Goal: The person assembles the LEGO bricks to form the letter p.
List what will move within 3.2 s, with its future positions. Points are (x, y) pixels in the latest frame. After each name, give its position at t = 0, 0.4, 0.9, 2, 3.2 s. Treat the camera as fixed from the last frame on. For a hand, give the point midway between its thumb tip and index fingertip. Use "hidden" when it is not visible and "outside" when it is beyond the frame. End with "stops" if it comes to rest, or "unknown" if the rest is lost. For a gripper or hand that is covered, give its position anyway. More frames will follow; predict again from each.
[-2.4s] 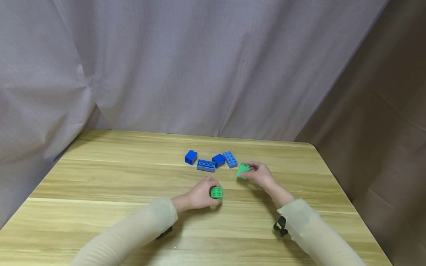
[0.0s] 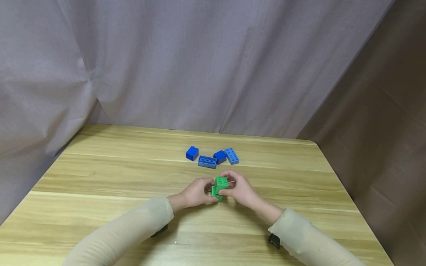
right hand: (226, 184) (224, 185) (223, 186) (225, 185) (240, 159)

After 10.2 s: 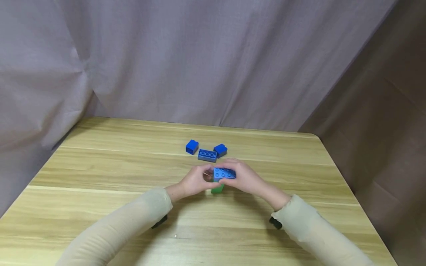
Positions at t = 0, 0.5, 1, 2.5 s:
right hand: (224, 173) (230, 174) (231, 175) (234, 145)

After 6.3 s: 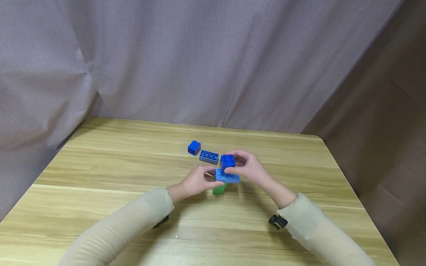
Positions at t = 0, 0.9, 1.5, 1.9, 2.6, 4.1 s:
dark blue square brick: (228, 163) (225, 168) (224, 168) stops
right hand: (232, 162) (228, 167) (228, 168) (227, 170) (227, 171) (229, 160)

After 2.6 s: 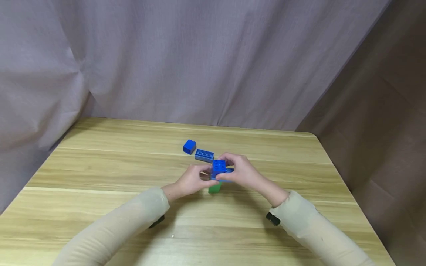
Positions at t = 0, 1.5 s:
right hand: (223, 169) (224, 159)

